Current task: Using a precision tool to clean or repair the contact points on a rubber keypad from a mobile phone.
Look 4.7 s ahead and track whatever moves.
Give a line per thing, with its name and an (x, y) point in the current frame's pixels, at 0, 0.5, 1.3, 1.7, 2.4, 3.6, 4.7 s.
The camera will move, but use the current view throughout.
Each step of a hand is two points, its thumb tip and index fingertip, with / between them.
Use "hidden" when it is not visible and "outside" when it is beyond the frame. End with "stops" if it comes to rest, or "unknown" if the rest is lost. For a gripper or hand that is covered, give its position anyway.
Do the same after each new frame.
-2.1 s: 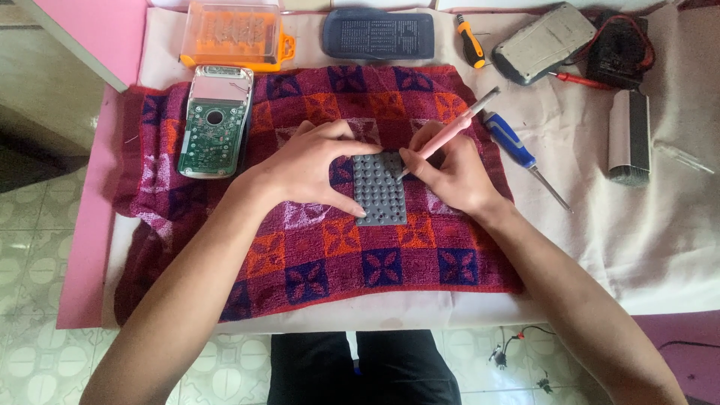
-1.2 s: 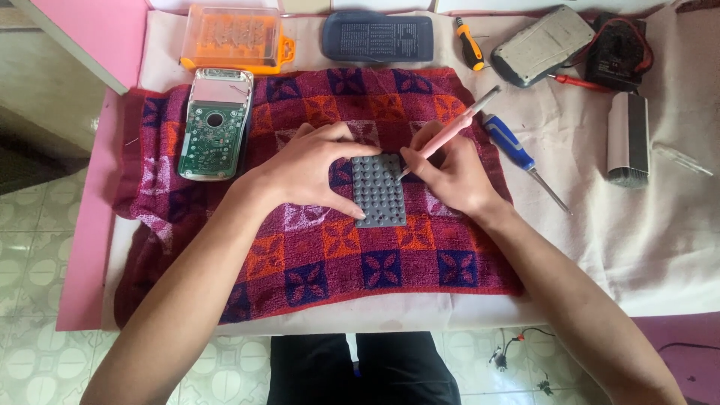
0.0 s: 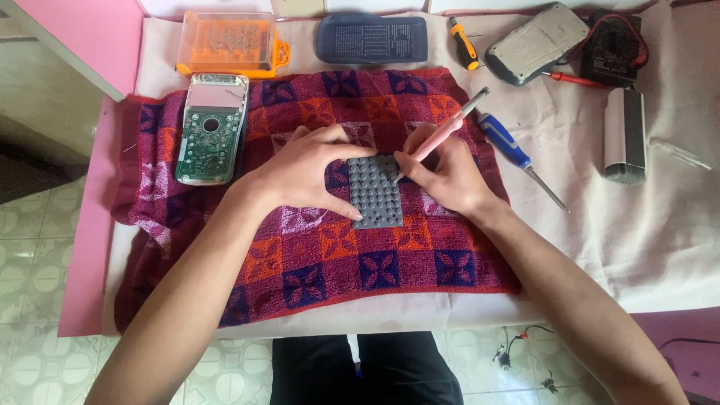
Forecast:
right hand: (394, 156)/(399, 155) (394, 157)/(399, 157) (395, 157)/(400, 157) (395, 157)/(401, 156) (395, 158)/(401, 159) (395, 158)/(399, 158) (377, 150)/(384, 149)

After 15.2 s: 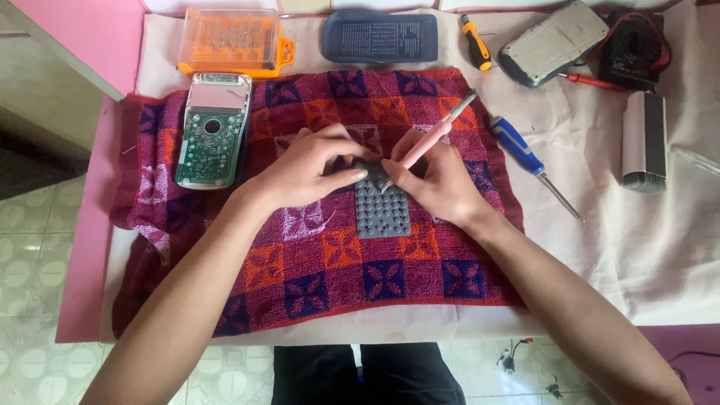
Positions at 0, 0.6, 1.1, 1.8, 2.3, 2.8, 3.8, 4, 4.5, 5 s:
left hand: (365, 175)/(370, 158) (360, 166)/(361, 160) (363, 161)/(363, 157) stops

